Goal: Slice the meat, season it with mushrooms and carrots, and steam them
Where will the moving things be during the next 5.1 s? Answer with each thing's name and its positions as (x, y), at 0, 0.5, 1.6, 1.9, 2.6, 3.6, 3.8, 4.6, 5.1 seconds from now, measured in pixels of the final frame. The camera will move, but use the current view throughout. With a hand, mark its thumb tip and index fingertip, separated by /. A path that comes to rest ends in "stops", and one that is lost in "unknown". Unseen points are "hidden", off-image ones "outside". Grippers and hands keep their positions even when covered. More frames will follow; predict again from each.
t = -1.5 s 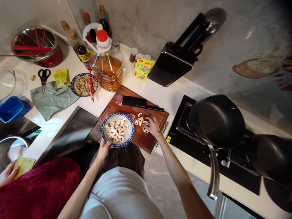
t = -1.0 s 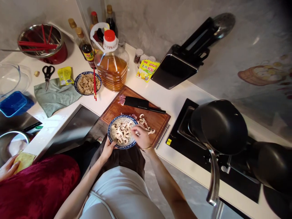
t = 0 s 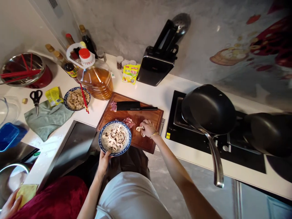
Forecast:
blue-and-white patterned bowl: (115, 138) (120, 138) (121, 139) (121, 139) (121, 139) (119, 137) (115, 138) (99, 146) (77, 141)
sliced mushrooms: (141, 130) (142, 129) (125, 138) (122, 140) (121, 139) (115, 139) (109, 140) (90, 149) (62, 147)
left hand: (111, 149)/(107, 142) (115, 148)/(112, 141) (116, 149)/(113, 142) (116, 150)/(113, 143) (115, 149)/(111, 142) (114, 150)/(111, 142) (111, 151)/(108, 144) (98, 160)/(95, 153) (77, 155)/(75, 149)
right hand: (141, 129)/(140, 126) (144, 133)/(142, 125) (127, 140)/(123, 132) (132, 136)/(133, 129) (139, 129)/(141, 126) (118, 146)/(112, 140) (117, 146)/(109, 142) (98, 151)/(87, 154) (72, 149)/(64, 150)

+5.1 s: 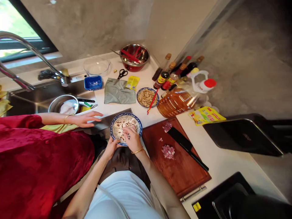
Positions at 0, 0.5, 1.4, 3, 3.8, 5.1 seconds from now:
blue-and-white patterned bowl: (126, 129) (120, 121) (117, 117) (148, 136) (142, 135) (141, 138)
sliced mushrooms: (125, 127) (115, 119) (118, 117) (146, 134) (142, 139) (137, 142)
sliced raw meat: (168, 151) (168, 151) (167, 150) (144, 135) (140, 134) (133, 140)
left hand: (120, 139)/(118, 132) (113, 129)/(112, 122) (114, 126)/(110, 117) (128, 132)/(128, 127) (141, 129)/(144, 128) (143, 140)/(143, 133)
right hand: (126, 133)/(121, 129) (114, 121)/(114, 113) (162, 146)/(174, 145) (143, 138)/(141, 135) (165, 152)/(163, 149) (144, 140)/(141, 137)

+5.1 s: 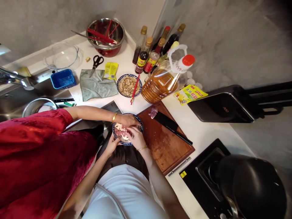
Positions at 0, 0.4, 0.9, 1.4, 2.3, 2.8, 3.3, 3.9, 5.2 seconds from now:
blue-and-white patterned bowl: (128, 130) (127, 130) (127, 130) (124, 128) (124, 128) (124, 131) (116, 128) (124, 140) (123, 212)
sliced mushrooms: (124, 134) (122, 132) (121, 131) (123, 127) (124, 130) (125, 133) (116, 128) (123, 138) (123, 212)
sliced raw meat: (121, 132) (121, 133) (124, 132) (123, 129) (123, 131) (123, 136) (112, 129) (120, 143) outside
left hand: (129, 131)/(129, 124) (122, 137)/(119, 129) (121, 138)/(118, 129) (118, 137)/(116, 129) (119, 138)/(117, 129) (122, 126)/(124, 119) (106, 122)/(104, 114) (118, 150)/(115, 137) outside/(115, 200)
right hand: (130, 132)/(126, 129) (125, 134)/(125, 134) (125, 134)/(125, 129) (122, 139)/(120, 138) (127, 135)/(128, 136) (130, 133)/(127, 127) (118, 130)/(116, 129) (129, 147)/(124, 139) outside

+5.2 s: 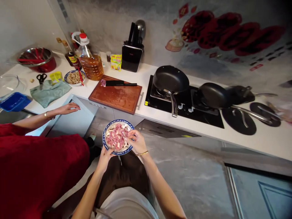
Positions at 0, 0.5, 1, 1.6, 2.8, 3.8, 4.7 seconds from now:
blue-and-white patterned bowl: (119, 137) (151, 157) (182, 173) (166, 159) (137, 127) (130, 117) (130, 113)
sliced mushrooms: (118, 137) (150, 157) (182, 172) (166, 158) (136, 128) (131, 118) (131, 115)
sliced raw meat: (118, 137) (156, 160) (194, 179) (176, 163) (135, 126) (128, 117) (129, 115)
left hand: (114, 148)/(111, 139) (149, 168)/(141, 154) (181, 184)/(171, 170) (165, 169)/(156, 157) (135, 134)/(128, 131) (131, 125)/(122, 124) (131, 123)/(124, 122)
right hand: (125, 139)/(129, 135) (165, 168)/(164, 161) (200, 186)/(198, 179) (182, 170)/(178, 167) (138, 120)/(137, 120) (120, 98)/(109, 89) (127, 100)/(121, 98)

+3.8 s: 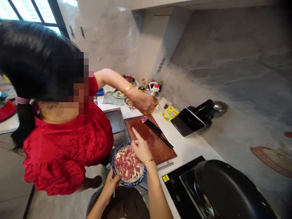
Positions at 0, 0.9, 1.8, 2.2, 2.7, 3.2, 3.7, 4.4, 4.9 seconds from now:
blue-and-white patterned bowl: (129, 164) (132, 162) (128, 171) (125, 171) (121, 164) (125, 165) (125, 167) stops
sliced mushrooms: (129, 167) (131, 164) (126, 168) (125, 172) (121, 164) (125, 166) (125, 168) stops
sliced raw meat: (128, 163) (130, 162) (127, 167) (125, 170) (121, 163) (124, 164) (124, 166) stops
left hand: (121, 173)/(118, 162) (123, 170)/(121, 162) (119, 177)/(122, 166) (116, 176)/(117, 165) (112, 171)/(112, 161) (116, 171)/(116, 162) (115, 173)/(115, 165) stops
right hand: (133, 141)/(133, 128) (139, 149)/(138, 142) (158, 177)/(157, 171) (155, 157)/(152, 152) (139, 136)/(138, 133) (143, 140)/(141, 137) (137, 135)/(136, 133) (129, 149)/(132, 136) (132, 151)/(130, 146)

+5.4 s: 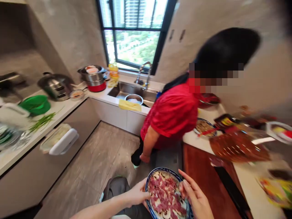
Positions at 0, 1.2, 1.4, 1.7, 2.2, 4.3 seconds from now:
blue-and-white patterned bowl: (168, 196) (74, 111) (71, 103) (68, 102) (66, 102) hidden
sliced mushrooms: (167, 197) (75, 111) (72, 103) (69, 102) (67, 102) hidden
sliced raw meat: (167, 195) (74, 110) (71, 103) (68, 102) (67, 102) hidden
metal spoon: hidden (82, 91) (82, 91) (83, 91) (110, 88) (135, 90)
left hand: (154, 198)/(157, 179) (70, 115)/(71, 116) (70, 106)/(69, 107) (68, 106)/(68, 106) (69, 108)/(70, 107) (133, 87)/(132, 90)
right hand: (183, 181)/(179, 171) (88, 92)/(88, 91) (86, 88)/(87, 85) (85, 88)/(87, 89) (108, 89)/(109, 92) unknown

